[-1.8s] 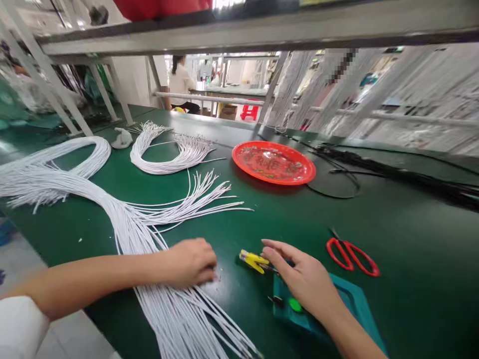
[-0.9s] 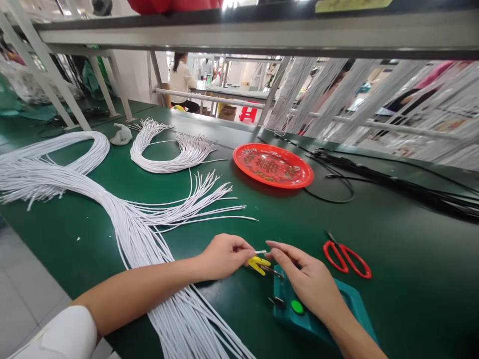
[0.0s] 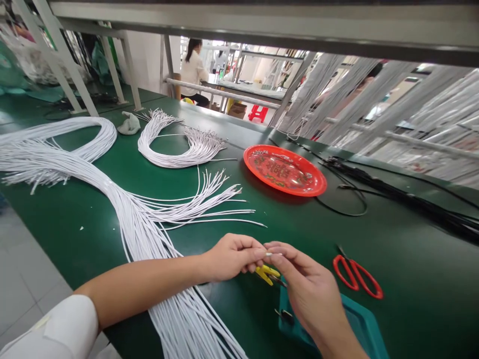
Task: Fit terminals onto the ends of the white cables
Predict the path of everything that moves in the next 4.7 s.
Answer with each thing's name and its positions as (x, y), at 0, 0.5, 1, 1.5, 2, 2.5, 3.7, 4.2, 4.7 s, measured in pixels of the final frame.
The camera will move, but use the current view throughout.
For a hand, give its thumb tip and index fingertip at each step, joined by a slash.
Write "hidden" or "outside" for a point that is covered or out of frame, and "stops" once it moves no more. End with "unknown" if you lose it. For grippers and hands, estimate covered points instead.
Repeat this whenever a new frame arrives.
white cable: (267, 254) (259, 250) (259, 256) (261, 254) (258, 256) (257, 250) (229, 286) (225, 287) (234, 276)
left hand: (272, 251)/(265, 263) (258, 253)/(261, 267) (259, 253)/(260, 261) (262, 258)/(261, 259) (261, 258)/(264, 260) (262, 253)/(259, 254) (249, 269)/(254, 253) (244, 267)/(253, 255) (253, 254)/(257, 236)
right hand: (271, 253)/(267, 254) (267, 252)/(262, 253) (267, 262)/(263, 264) (268, 258)/(261, 258) (268, 257)/(269, 270) (271, 254)/(264, 252) (274, 278)/(275, 282) (265, 286)/(266, 261) (265, 273)/(266, 257)

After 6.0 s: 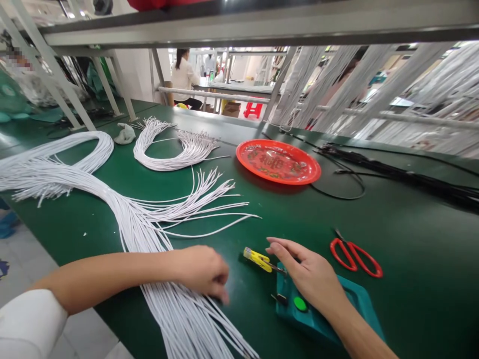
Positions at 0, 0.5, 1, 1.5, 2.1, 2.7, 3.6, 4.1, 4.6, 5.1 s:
white cable: hidden (267, 305) (251, 245) (248, 243) (245, 242) (246, 242) (245, 236) (248, 250) stops
left hand: (229, 299)/(224, 289) (257, 300)/(261, 304) (248, 248)/(250, 250) (251, 244)/(250, 250) (249, 245)/(247, 251) (248, 245)/(249, 253) (243, 239)/(246, 244) (250, 265)/(253, 248) (238, 256)/(252, 244) (245, 258)/(250, 245)
right hand: (274, 242)/(268, 243) (277, 240)/(270, 242) (269, 251)/(263, 246) (254, 246)/(253, 248) (247, 239)/(248, 237) (250, 242)/(247, 244) (257, 245)/(253, 242) (249, 250)/(258, 274) (273, 271)/(269, 261) (272, 265)/(270, 270)

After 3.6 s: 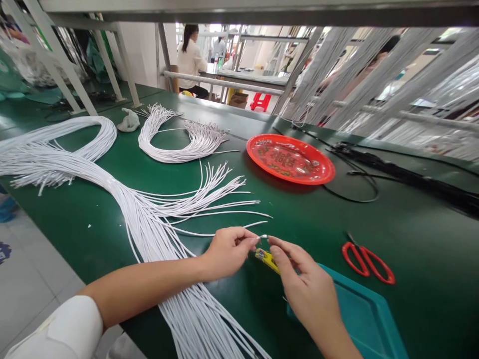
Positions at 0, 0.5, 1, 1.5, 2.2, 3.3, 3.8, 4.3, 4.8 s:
white cable: (261, 237) (263, 252) (257, 249) (258, 251) (257, 252) (256, 207) (196, 249) stops
white cable: hidden hidden hidden hidden hidden hidden hidden (282, 307) (282, 257)
left hand: (259, 241)/(261, 245) (266, 268)/(268, 250) (252, 257)/(265, 245) (257, 258)/(262, 245) (255, 260)/(260, 248) (248, 205)/(248, 206) (247, 242)/(249, 233) (261, 300)/(263, 303) (273, 258)/(276, 264)
right hand: (275, 248)/(269, 243) (265, 252)/(275, 278) (286, 273)/(282, 262) (285, 267)/(283, 271) (275, 271)/(275, 249) (295, 250)/(290, 245) (296, 248)/(290, 243) (298, 248)/(289, 245) (307, 258)/(296, 249)

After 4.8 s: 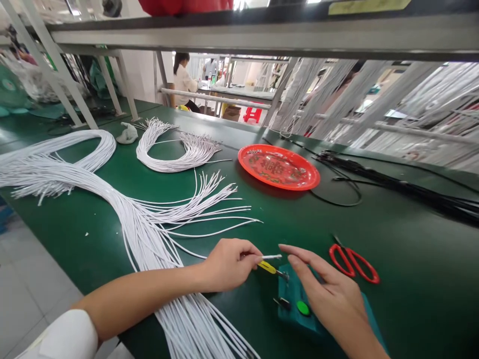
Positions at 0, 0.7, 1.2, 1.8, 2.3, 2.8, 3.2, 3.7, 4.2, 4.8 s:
white cable: (268, 257) (256, 246) (253, 253) (248, 239) (254, 252) (257, 252) (254, 250) (251, 250) (231, 284) (232, 284)
yellow clip: (267, 267) (267, 267) (267, 267) (267, 267) (267, 267) (265, 266) (263, 264) (261, 263) stops
left hand: (260, 259)/(264, 265) (255, 244)/(253, 253) (250, 256)/(255, 268) (245, 241)/(246, 248) (249, 252)/(252, 257) (250, 251)/(253, 254) (252, 257)/(253, 259) (248, 255)/(250, 246) (243, 262)/(254, 245) (251, 265)/(257, 246)
right hand: (290, 256)/(281, 250) (261, 244)/(257, 242) (257, 254)/(255, 252) (259, 261)/(255, 267) (259, 254)/(254, 255) (254, 258)/(252, 269) (253, 252)/(251, 257) (274, 269)/(271, 262) (274, 272)/(270, 268) (260, 251)/(257, 263)

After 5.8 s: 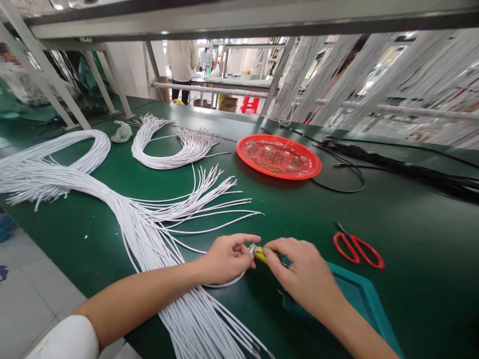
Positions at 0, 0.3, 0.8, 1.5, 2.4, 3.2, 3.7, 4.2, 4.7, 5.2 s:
white cable: (235, 280) (234, 277) (234, 276) (231, 276) (239, 266) (233, 276) (233, 278) (230, 274) (221, 254) hidden
left hand: (253, 261)/(260, 241) (249, 253)/(253, 238) (251, 256)/(253, 240) (247, 251)/(251, 235) (253, 248)/(254, 227) (248, 251)/(254, 236) (246, 256)/(254, 243) (242, 249)/(248, 235) (237, 214)/(233, 182) (187, 217)/(206, 210)
right hand: (267, 249)/(266, 259) (274, 264)/(270, 257) (276, 260)/(274, 266) (265, 266)/(267, 247) (265, 246)/(264, 258) (272, 263)/(270, 258) (273, 262)/(274, 261) (263, 255)/(268, 239) (286, 238)/(281, 232) (284, 240)/(278, 236)

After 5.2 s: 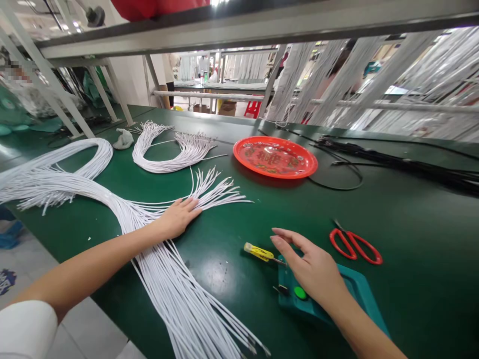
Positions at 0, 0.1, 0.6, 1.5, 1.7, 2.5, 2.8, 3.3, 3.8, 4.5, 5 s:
white cable: hidden hidden (224, 318) (261, 251) (259, 258) (244, 247) (246, 245) (249, 243) (245, 241) (249, 244) (249, 248)
left hand: (186, 218)/(203, 211) (186, 215)/(199, 207) (225, 321)/(220, 315) (255, 251)/(261, 254) (255, 255)/(264, 260) (242, 250)/(248, 262) (243, 250)/(248, 261) (244, 245)/(249, 251) (243, 245)/(243, 253) (245, 247)/(249, 253) (242, 246)/(249, 250)
right hand: (276, 236)/(272, 234) (275, 235)/(272, 234) (274, 237)/(270, 236) (271, 251)/(265, 247) (265, 266)/(261, 259) (252, 252)/(249, 252) (249, 248)/(254, 262) (268, 242)/(263, 240) (258, 258)/(247, 252) (250, 244)/(248, 250) (248, 249)/(250, 260)

